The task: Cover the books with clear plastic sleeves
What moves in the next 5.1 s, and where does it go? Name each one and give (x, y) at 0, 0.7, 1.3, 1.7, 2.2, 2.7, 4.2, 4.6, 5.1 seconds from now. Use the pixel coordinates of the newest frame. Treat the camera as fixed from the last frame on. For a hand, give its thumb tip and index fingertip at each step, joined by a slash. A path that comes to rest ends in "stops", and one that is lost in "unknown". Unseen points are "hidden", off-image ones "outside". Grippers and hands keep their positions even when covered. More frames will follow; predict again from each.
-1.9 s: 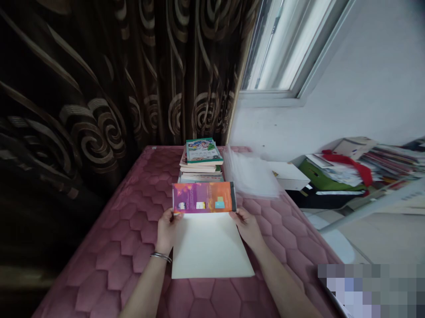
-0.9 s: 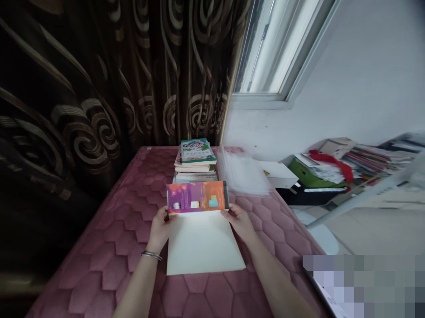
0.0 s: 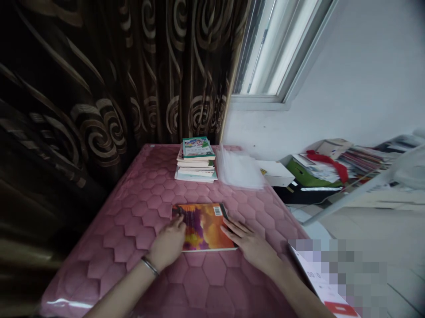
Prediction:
orange and purple paperback book: (202, 226) (200, 226) (201, 225) (201, 223) (200, 200) (199, 209) stops
left hand: (174, 232)/(185, 225) (186, 259)/(196, 234) (179, 245)/(196, 234) (184, 240)/(193, 232) (171, 194)/(174, 194) (180, 210)/(180, 195) (179, 203)/(180, 203) (178, 211)/(183, 207) (167, 215)/(171, 214)
right hand: (246, 240)/(219, 228) (205, 265)/(197, 238) (211, 253)/(206, 236) (203, 237)/(198, 229) (212, 195)/(209, 195) (212, 204)/(209, 207) (212, 210)/(209, 201) (215, 212)/(211, 203) (224, 214)/(222, 214)

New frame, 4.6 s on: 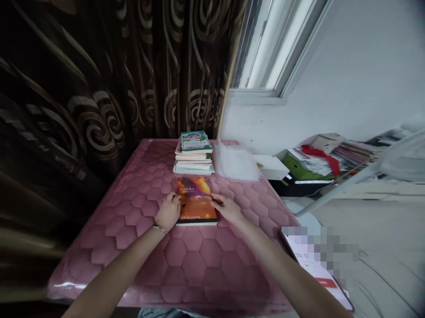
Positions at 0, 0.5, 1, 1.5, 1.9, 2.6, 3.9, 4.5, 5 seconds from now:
left hand: (178, 202)/(183, 198) (167, 206)/(171, 205) (185, 197)/(182, 201) (182, 202)/(180, 194) (182, 210)/(186, 199) (186, 222)/(192, 222) (183, 219)/(182, 223) (208, 227)/(208, 212) (179, 212)/(187, 208)
right hand: (213, 203)/(209, 195) (221, 204)/(219, 204) (212, 206)/(211, 200) unknown

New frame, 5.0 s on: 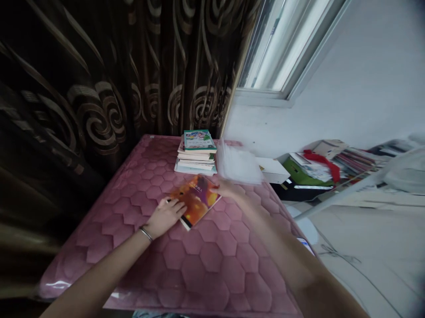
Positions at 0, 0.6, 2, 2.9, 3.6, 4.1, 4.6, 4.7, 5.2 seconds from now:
left hand: (179, 212)/(187, 209) (166, 197)/(179, 193) (188, 213)/(190, 213) (167, 210)/(167, 210) (170, 212)/(172, 209) (175, 211)/(176, 201) (176, 183)/(181, 178) (177, 183)/(182, 178) (184, 182)/(186, 176)
right hand: (210, 191)/(214, 192) (216, 207)/(224, 209) (190, 212)/(187, 212) (222, 215)/(218, 212) (227, 211)/(222, 211) (209, 185)/(209, 187) (212, 203)/(216, 209) (212, 203)/(213, 205) (210, 200)/(208, 200)

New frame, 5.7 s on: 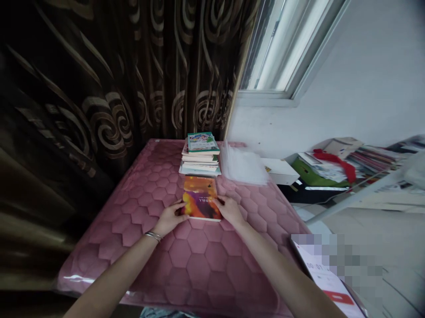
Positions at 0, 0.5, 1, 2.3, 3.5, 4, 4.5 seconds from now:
orange and purple paperback book: (201, 198) (201, 197) (200, 196) (202, 196) (201, 197) (201, 197) (195, 206)
left hand: (188, 216)/(188, 203) (185, 217)/(189, 205) (183, 215)/(189, 204) (186, 216)/(185, 218) (189, 200)/(187, 201) (188, 200)/(187, 201) (187, 195)/(185, 196)
right hand: (215, 199)/(212, 198) (217, 200)/(213, 197) (217, 203)/(214, 197) (218, 216)/(217, 218) (212, 198)/(215, 200) (211, 198)/(214, 200) (215, 205)/(218, 208)

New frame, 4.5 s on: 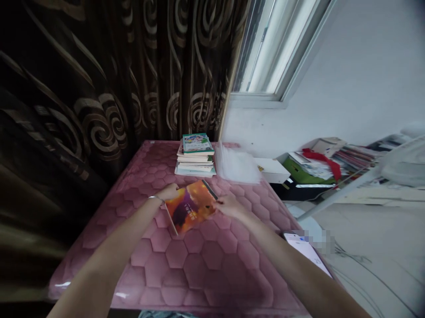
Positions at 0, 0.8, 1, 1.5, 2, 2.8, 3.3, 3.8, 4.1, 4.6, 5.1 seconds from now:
orange and purple paperback book: (192, 207) (199, 197) (196, 197) (197, 197) (197, 195) (196, 196) (197, 197) (201, 202) stops
left hand: (183, 197)/(181, 197) (189, 181)/(193, 182) (179, 187)/(189, 185) (159, 199)/(168, 197) (190, 211)/(192, 210) (176, 210)/(180, 210) (185, 218)/(188, 216) (183, 199)/(183, 198) (184, 197)/(183, 195) (184, 203)/(181, 199) (193, 204)/(189, 204)
right hand: (211, 205)/(214, 208) (219, 196)/(215, 192) (219, 196)/(215, 193) (221, 196)/(216, 193) (195, 211)/(195, 209) (214, 200)/(217, 204) (202, 184)/(206, 183) (213, 202)/(219, 210) (213, 198)/(213, 197) (213, 200)/(213, 202) (218, 210)/(215, 215)

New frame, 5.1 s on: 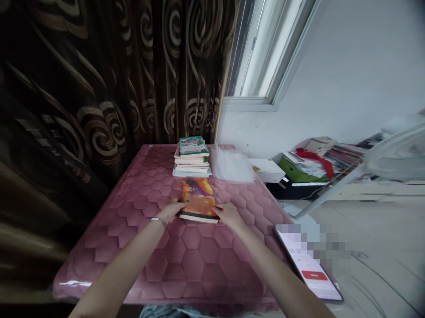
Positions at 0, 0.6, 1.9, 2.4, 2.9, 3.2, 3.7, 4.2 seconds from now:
orange and purple paperback book: (199, 200) (199, 198) (200, 208) (200, 189) (199, 185) (199, 191) (194, 201) (176, 203)
left hand: (190, 203)/(186, 202) (190, 201)/(188, 200) (182, 204)/(184, 200) (183, 202)/(184, 195) (183, 198)/(184, 193) (184, 196)/(181, 196) (182, 208)/(179, 204) (160, 214)/(163, 204)
right hand: (214, 207)/(212, 213) (214, 203)/(211, 205) (216, 204)/(211, 203) (212, 203)/(213, 202) (217, 197)/(213, 196) (215, 197)/(214, 199) (204, 208)/(206, 210) (189, 207)/(189, 210)

